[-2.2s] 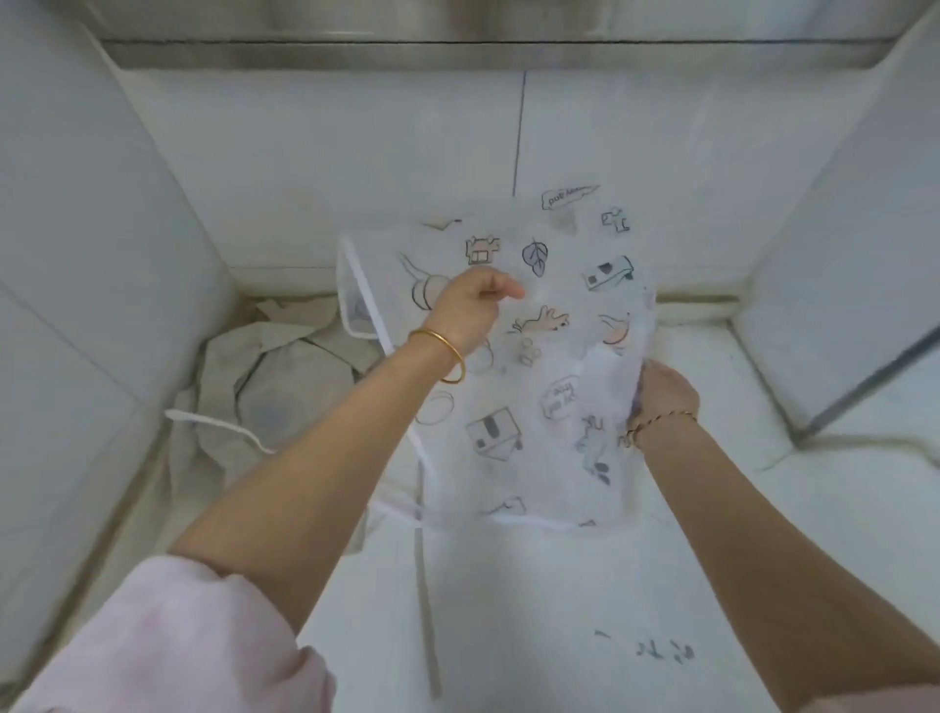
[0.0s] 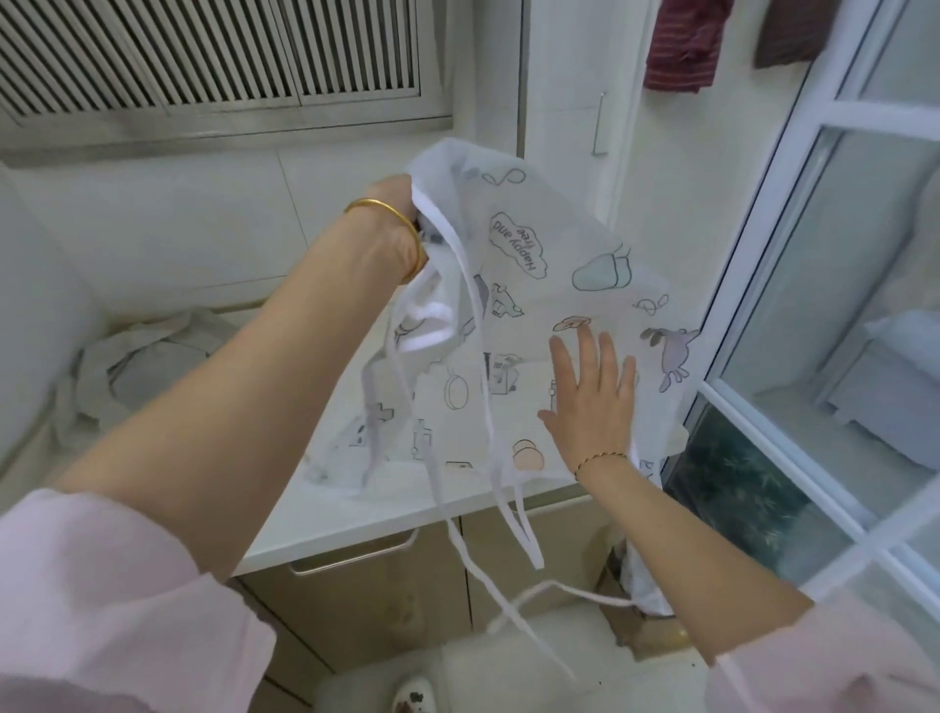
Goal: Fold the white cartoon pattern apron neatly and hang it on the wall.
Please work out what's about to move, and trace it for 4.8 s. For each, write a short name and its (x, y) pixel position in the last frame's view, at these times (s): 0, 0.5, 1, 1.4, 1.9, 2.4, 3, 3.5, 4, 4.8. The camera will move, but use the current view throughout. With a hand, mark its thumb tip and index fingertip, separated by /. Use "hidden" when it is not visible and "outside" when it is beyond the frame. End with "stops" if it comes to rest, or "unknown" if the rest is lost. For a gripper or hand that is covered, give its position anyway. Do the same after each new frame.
white cartoon pattern apron: (502, 345) (498, 347) (494, 349) (520, 395) (511, 627) (543, 635) (607, 599) (550, 591) (521, 580) (493, 549)

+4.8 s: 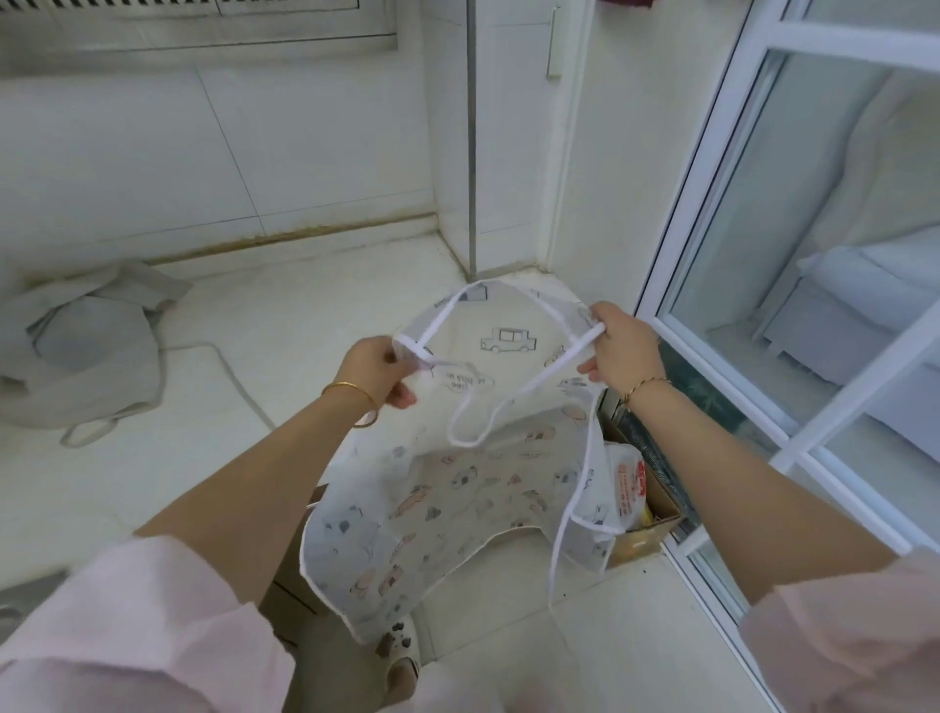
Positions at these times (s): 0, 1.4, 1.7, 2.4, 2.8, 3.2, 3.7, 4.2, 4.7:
white cartoon pattern apron: (463, 470) (305, 430) (391, 364) (389, 386) (368, 377) (334, 341) (318, 364) (332, 361) (297, 349)
right hand: (604, 326)/(582, 318) (389, 267)/(394, 281) (480, 280)/(485, 281) (353, 338)/(364, 320) (352, 317)/(365, 295) (334, 329)/(342, 310) (345, 327)/(348, 300) (379, 318)/(377, 296) (300, 367)/(297, 360)

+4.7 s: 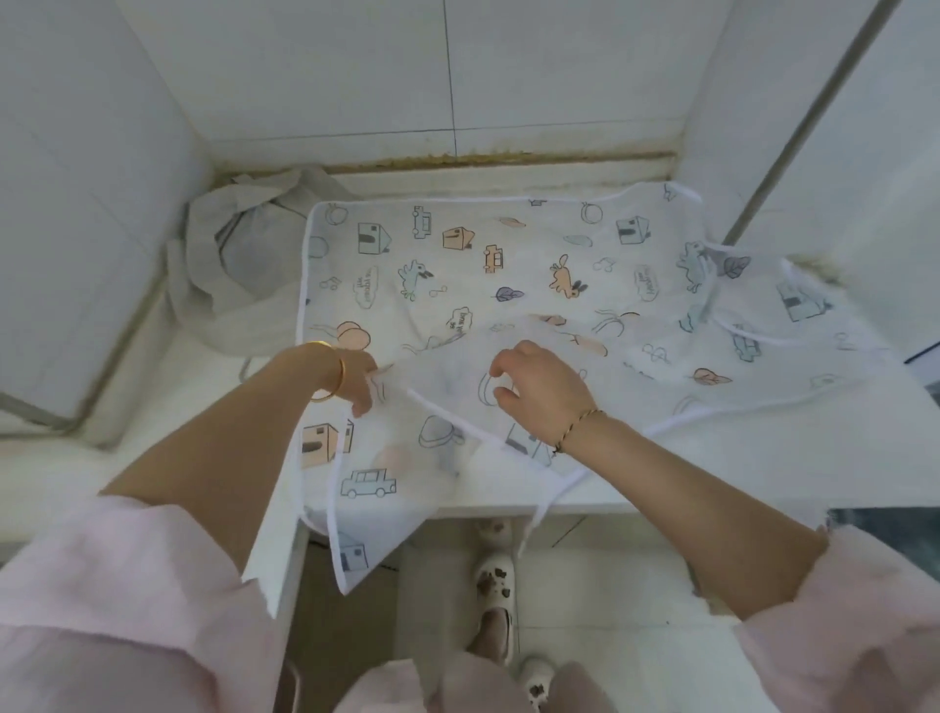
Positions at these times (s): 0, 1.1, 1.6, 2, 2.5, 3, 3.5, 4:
white cartoon pattern apron: (492, 345) (506, 413) (507, 330) (498, 325) (472, 340) (460, 342) (445, 319) (441, 283)
left hand: (358, 409)/(362, 382) (334, 364)/(326, 338) (326, 243)/(332, 226) (382, 264)/(396, 267) (345, 296)/(317, 294) (311, 305)/(295, 282) (296, 230)/(301, 232) (357, 223)/(347, 221)
right hand: (499, 380)/(493, 363) (706, 327)/(697, 342) (677, 187)/(660, 192) (572, 217)/(558, 194) (490, 266)/(481, 258) (472, 253)/(471, 240) (439, 229)/(447, 228) (455, 255)/(455, 260)

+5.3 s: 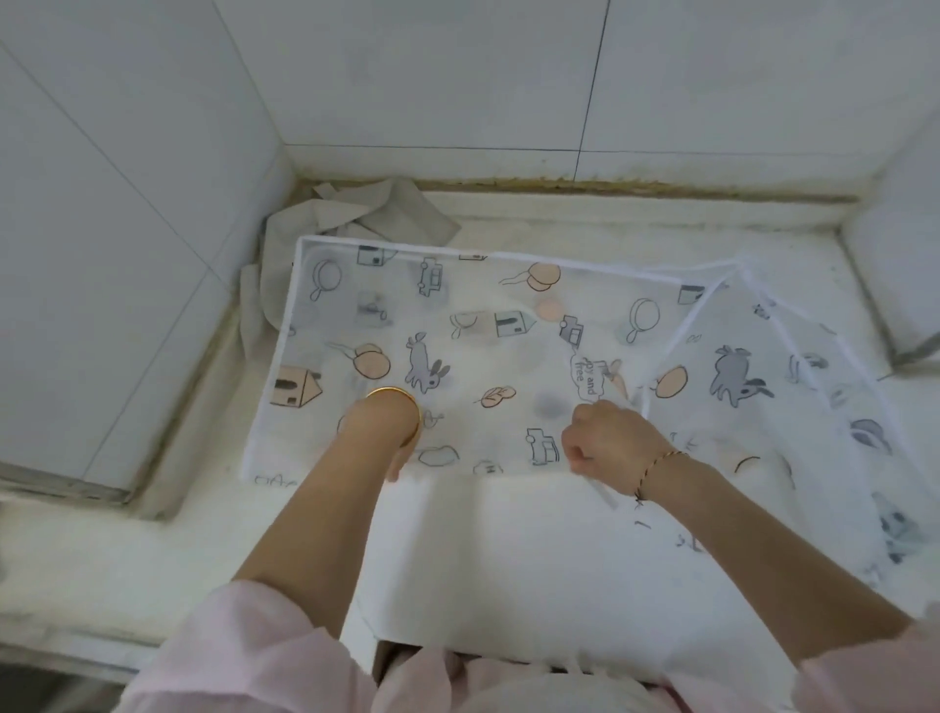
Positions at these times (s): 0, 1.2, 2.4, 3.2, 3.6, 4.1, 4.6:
white cartoon pattern apron: (551, 375) (552, 352) (574, 373) (578, 389) (553, 381) (548, 387) (551, 406)
left hand: (397, 465)/(390, 443) (597, 406)/(609, 334) (698, 470)/(736, 415) (780, 511)/(781, 499) (715, 469)/(729, 408) (695, 339)/(664, 290) (680, 308)/(661, 290)
right hand: (568, 453)/(572, 456) (832, 438)/(844, 436) (874, 454)/(837, 473) outside (771, 424)/(776, 392) (775, 324)/(774, 315) (760, 301)/(740, 296)

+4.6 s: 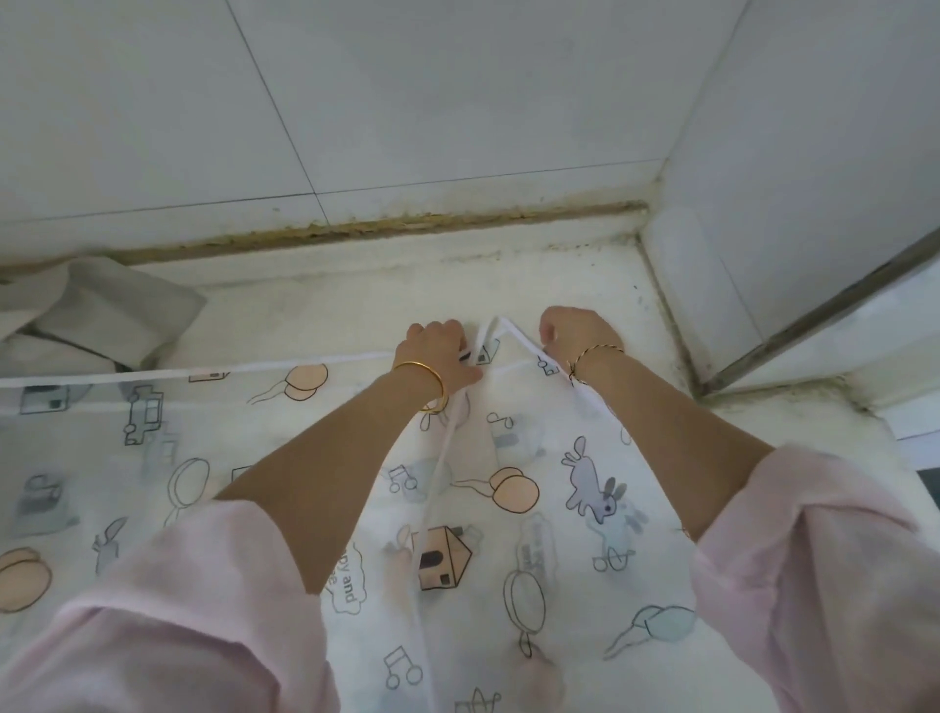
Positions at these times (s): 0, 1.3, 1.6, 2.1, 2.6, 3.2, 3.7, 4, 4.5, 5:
white cartoon pattern apron: (338, 529) (347, 541) (351, 556) (346, 566) (354, 565) (374, 513) (363, 498) (366, 502) (374, 508) (370, 494)
left hand: (477, 367)/(457, 345) (415, 214)/(385, 178) (459, 380)/(435, 370) (427, 435)/(419, 403) (429, 405)/(398, 412) (399, 358)/(381, 361) (362, 349)/(369, 342) (364, 356)/(362, 344) (274, 369)/(272, 358) (270, 353)/(264, 337)
right hand: (561, 342)/(542, 336) (559, 365)/(583, 391) (567, 400)/(603, 385) (551, 394)/(563, 385) (566, 376)/(598, 398) (596, 349)/(594, 356) (550, 369)/(547, 328) (372, 495)/(392, 447) (370, 507)/(378, 459) (407, 488)/(410, 454)

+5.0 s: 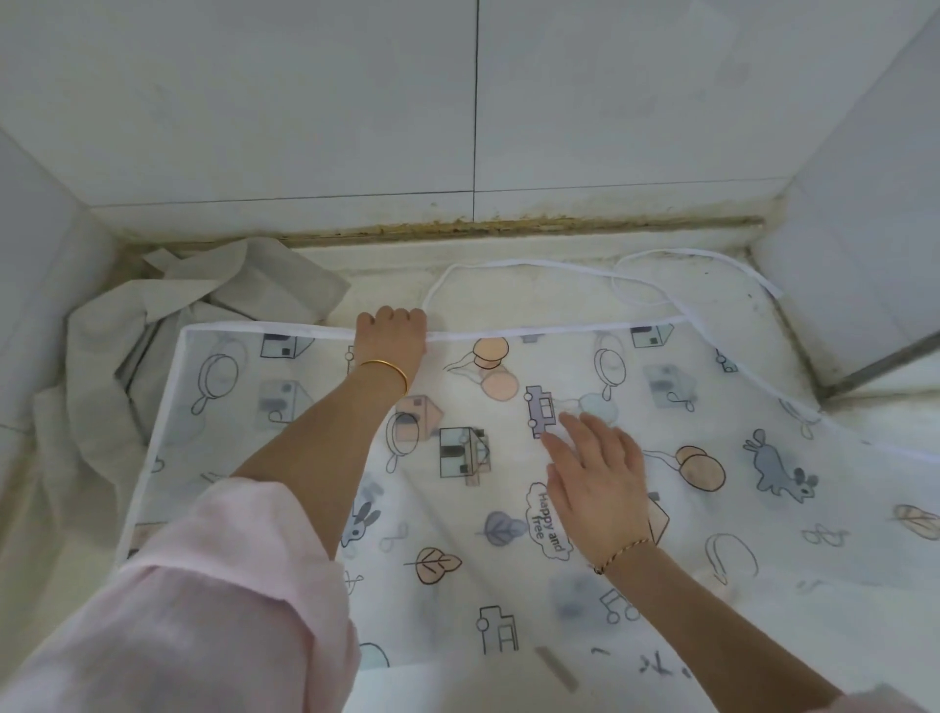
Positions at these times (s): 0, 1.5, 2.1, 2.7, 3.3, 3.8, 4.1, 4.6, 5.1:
white cartoon pattern apron: (511, 470) (547, 493) (577, 500) (580, 506) (615, 518) (611, 510) (628, 513) (645, 518) (624, 511)
left hand: (412, 335)/(406, 320) (648, 491)/(624, 446) (788, 494)/(766, 448) (784, 493)/(760, 448) (900, 491)/(873, 465) (871, 518)/(898, 472) (870, 518)/(904, 463) (863, 522)/(900, 462) (895, 486)/(903, 460)
right hand: (559, 463)/(553, 433) (903, 566)/(867, 527) outside (939, 576)/outside outside outside outside outside outside

